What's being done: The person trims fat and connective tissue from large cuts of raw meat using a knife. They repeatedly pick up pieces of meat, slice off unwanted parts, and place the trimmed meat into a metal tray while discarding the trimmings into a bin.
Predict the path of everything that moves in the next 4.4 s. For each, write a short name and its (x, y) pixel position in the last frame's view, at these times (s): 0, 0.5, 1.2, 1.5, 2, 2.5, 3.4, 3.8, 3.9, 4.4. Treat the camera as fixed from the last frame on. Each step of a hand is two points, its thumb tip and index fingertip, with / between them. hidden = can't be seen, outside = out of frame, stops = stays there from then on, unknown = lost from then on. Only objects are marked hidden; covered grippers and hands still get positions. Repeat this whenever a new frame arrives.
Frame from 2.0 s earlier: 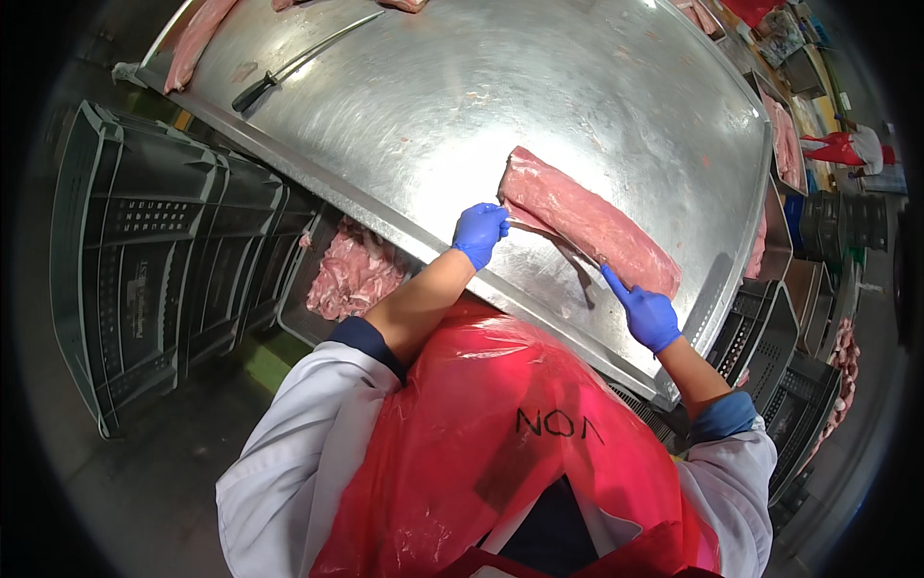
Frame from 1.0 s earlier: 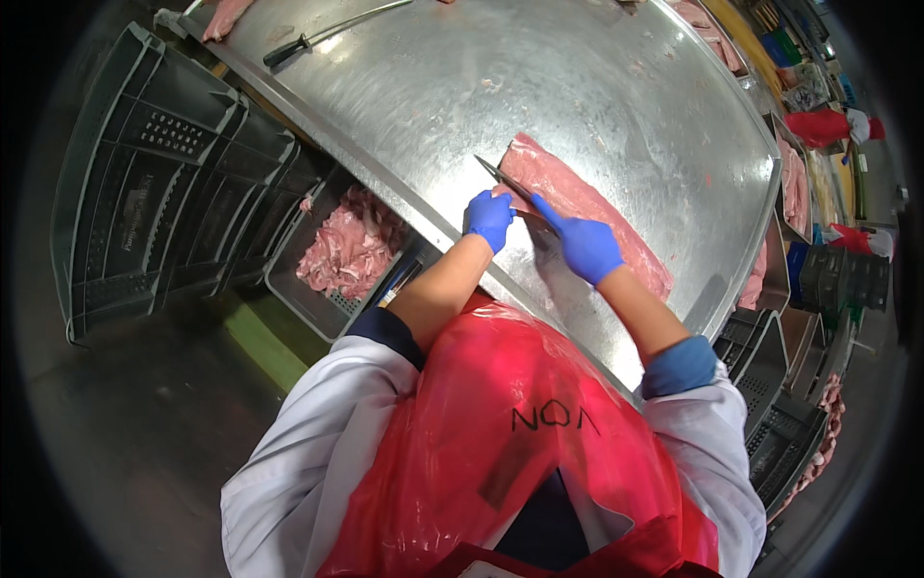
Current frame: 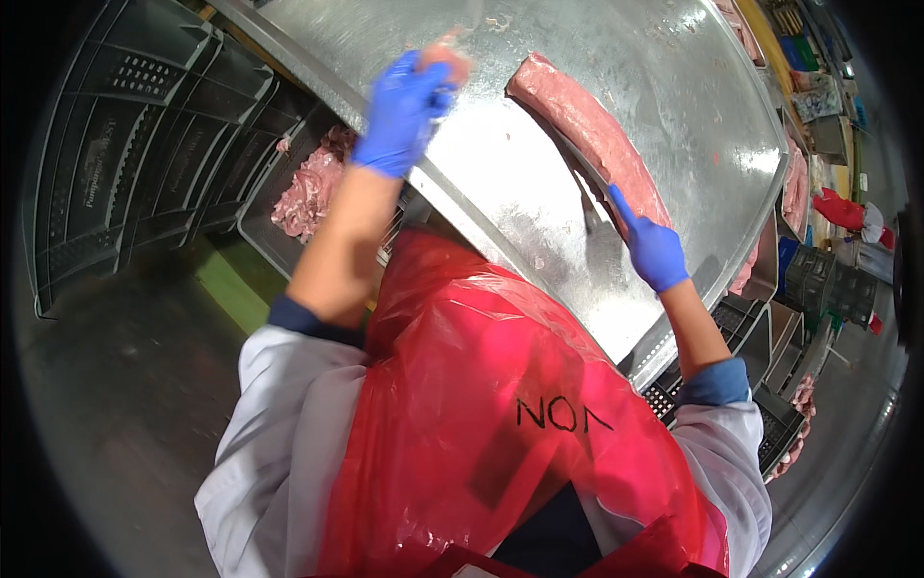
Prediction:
black-handled butcher knife: (606, 199) (662, 278) (616, 378) (643, 349) (666, 266) (638, 276) (671, 264) (643, 275) (658, 245) (619, 303)
pork loin: (595, 137) (595, 137) (588, 203) (611, 224) (607, 203) (600, 204) (601, 206) (602, 215) (610, 214) (591, 190)
left hand: (442, 68)/(441, 65) (529, 166)/(564, 126) (554, 209)/(564, 183) (580, 241)/(626, 203) (574, 226)/(618, 178) (571, 227)/(614, 180) (663, 227)/(654, 220) (674, 233)/(668, 233) (684, 234)/(679, 238) (654, 171)/(646, 167)
right hand: (637, 230)/(617, 187) (642, 305)/(679, 282) (600, 386)/(635, 380) (628, 354)/(663, 350) (661, 266)/(682, 265) (636, 273)/(667, 268) (659, 268)/(686, 263) (636, 283)/(663, 258) (646, 264)/(671, 239) (610, 321)/(637, 293)

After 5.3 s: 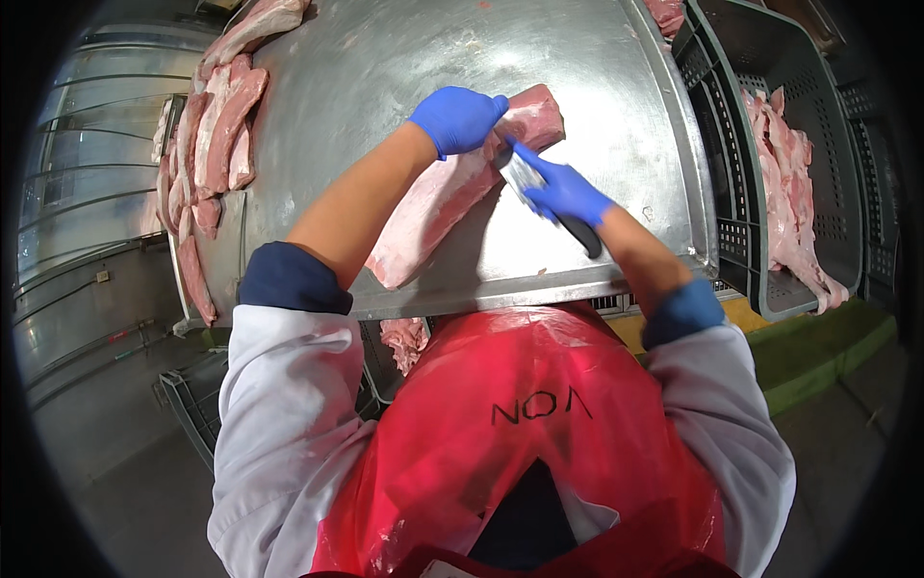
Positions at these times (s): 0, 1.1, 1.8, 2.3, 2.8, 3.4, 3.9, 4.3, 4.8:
black-handled butcher knife: (528, 185) (483, 231) (453, 244) (394, 226) (418, 292) (577, 164) (558, 177) (542, 186) (522, 167)
long strip of fat with a meaty end: (494, 133) (438, 150) (387, 157) (353, 142) (358, 137) (855, 195) (814, 205) stops
left hand: (493, 120)/(484, 119) (391, 101)/(386, 102) (301, 125)/(289, 114) (215, 86)/(214, 75) (178, 45)/(168, 9) outside (431, 237)/(401, 177) (432, 240)/(407, 183) (444, 239)/(416, 191)
right hand: (528, 192)/(513, 143) (500, 244)/(473, 203) (467, 255)/(440, 214) (412, 239)/(383, 202) (448, 309)/(409, 273) (577, 188)/(592, 138) (561, 195)/(571, 141) (543, 204)/(547, 147) (529, 199)/(534, 141)

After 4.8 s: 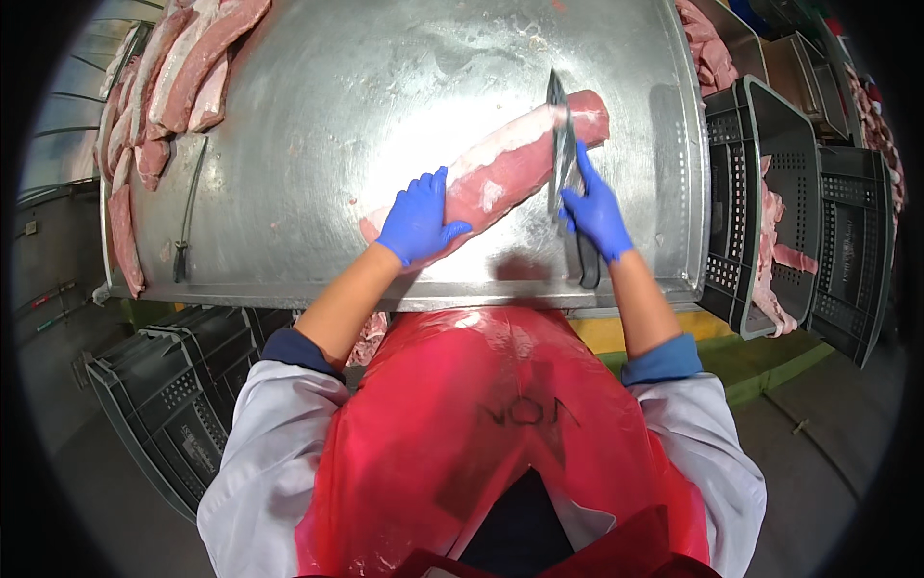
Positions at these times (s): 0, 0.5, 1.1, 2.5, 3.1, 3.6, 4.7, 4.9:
black-handled butcher knife: (566, 173) (596, 151) (567, 149) (538, 179) (520, 185) (501, 233) (453, 239) (448, 281)
narrow strip of fat and sinew: hidden hidden hidden (509, 108) (499, 109) (442, 107) (418, 191) (387, 204)
left hand: (463, 229)/(439, 172) (521, 109)/(513, 113) (473, 180)/(471, 170) (512, 94)/(510, 97) (512, 81)/(511, 80) (431, 46)/(435, 41) (421, 157)/(425, 148) (386, 150)/(389, 147)
right hand: (569, 205)/(580, 151) (592, 165)/(609, 119) (572, 159)/(569, 115) (541, 181)/(532, 134) (519, 188)/(507, 139) (515, 243)/(501, 192) (460, 238)/(444, 189) (460, 286)/(439, 240)

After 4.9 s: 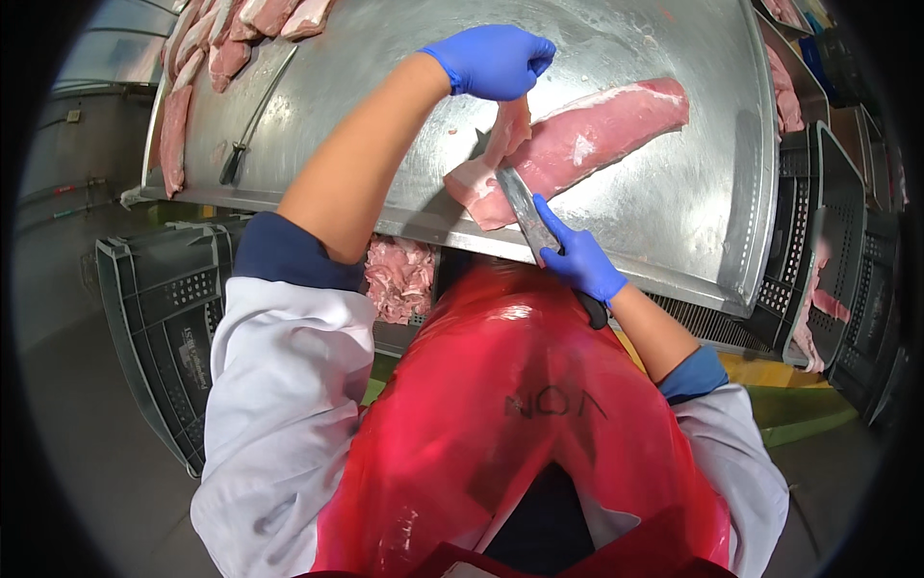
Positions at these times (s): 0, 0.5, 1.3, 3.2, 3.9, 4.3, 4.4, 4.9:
black-handled butcher knife: (534, 231) (490, 163) (486, 110) (679, 255) (541, 34) (535, 101) (533, 73) (612, 159)
pork loin: (572, 144) (572, 144) (572, 144) (572, 144) (572, 144) (572, 144) (572, 144) (563, 109)
narrow strip of fat and sinew: (508, 127) (452, 122) (311, 25) hidden hidden hidden hidden hidden
left hand: (524, 75)/(526, 75) (441, 69)/(435, 69) (236, 12)/(244, 10) unknown
right hand: (544, 240)/(536, 187) (498, 177)/(486, 136) (491, 116)/(485, 80) (672, 283)/(696, 245) (542, 42)/(557, 11) (538, 104)/(550, 63) (534, 88)/(547, 50) (617, 200)/(626, 144)

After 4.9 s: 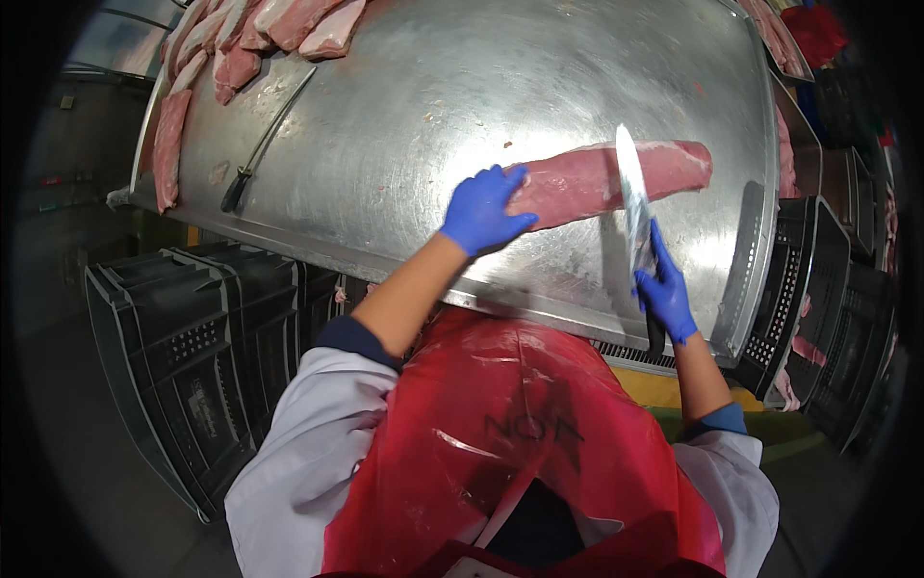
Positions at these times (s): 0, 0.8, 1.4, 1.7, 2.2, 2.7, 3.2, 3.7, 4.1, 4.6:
black-handled butcher knife: (638, 237) (523, 250) (643, 178) (695, 161) (711, 184) (680, 191) (717, 224) (660, 175) (661, 190) (652, 178)
pork loin: (595, 179) (596, 189) (596, 189) (596, 189) (609, 194) (621, 209) (619, 209) (607, 204) (613, 200) (603, 211)
small meat scrap: hidden (437, 174) (387, 262) hidden hidden hidden hidden hidden hidden hidden
pink strip of meat and silverskin: hidden hidden hidden hidden hidden hidden hidden (629, 124) (642, 121) (673, 134)
left hand: (518, 209)/(505, 183) (450, 185)/(447, 184) (392, 267)/(387, 269) (425, 278)/(413, 264) (544, 259)/(545, 227) (551, 277)/(556, 250) (654, 134)/(632, 125) (637, 130)/(632, 133) (650, 125)/(647, 132) (681, 134)/(681, 138)
right hand: (638, 276)/(651, 224) (520, 244)/(524, 197) (641, 204)/(658, 160) (694, 169)/(704, 133) (707, 185)/(712, 158) (678, 201)/(686, 169) (709, 232)/(734, 202) (665, 175)/(670, 144) (667, 184)/(665, 150) (657, 179)/(655, 151)

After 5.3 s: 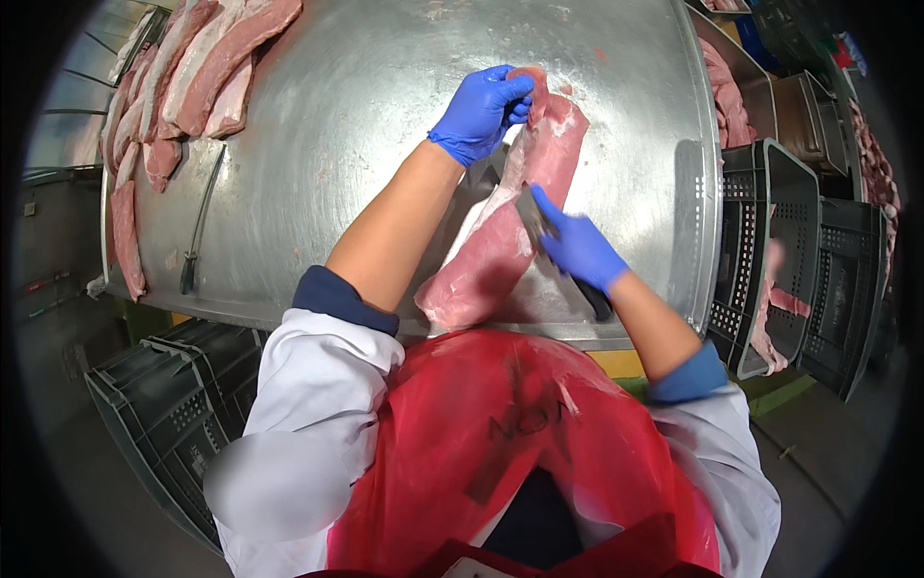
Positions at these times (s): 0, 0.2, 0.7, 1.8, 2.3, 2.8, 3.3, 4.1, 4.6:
black-handled butcher knife: (543, 234) (542, 288) (471, 278) (536, 238) (506, 219) (506, 229) (527, 271) (660, 316) (660, 297)
pork loin: (513, 220) (513, 220) (513, 220) (495, 214) (509, 193) (509, 194) (535, 175) (522, 169) (808, 126)
cut half of pork loin: hidden hidden hidden hidden hidden hidden (404, 266) (795, 94) hidden
pink strip of meat and silverskin: (528, 118) (486, 133) (433, 186) hidden hidden hidden hidden hidden hidden
left hand: (526, 81)/(530, 86) (478, 77)/(483, 80) (366, 150)/(392, 141) (480, 280)/(451, 238) (462, 258)/(422, 229) (454, 261)/(422, 237) (405, 264)/(403, 256) (517, 200)/(483, 143) (777, 80)/(757, 81)
right hand: (552, 244)/(540, 194) (554, 301)/(542, 247) (485, 296)/(471, 247) (559, 254)/(531, 211) (532, 252)/(508, 206) (530, 267)/(511, 224) (547, 292)/(534, 253) (653, 341)/(678, 308) (652, 326)/(677, 291)

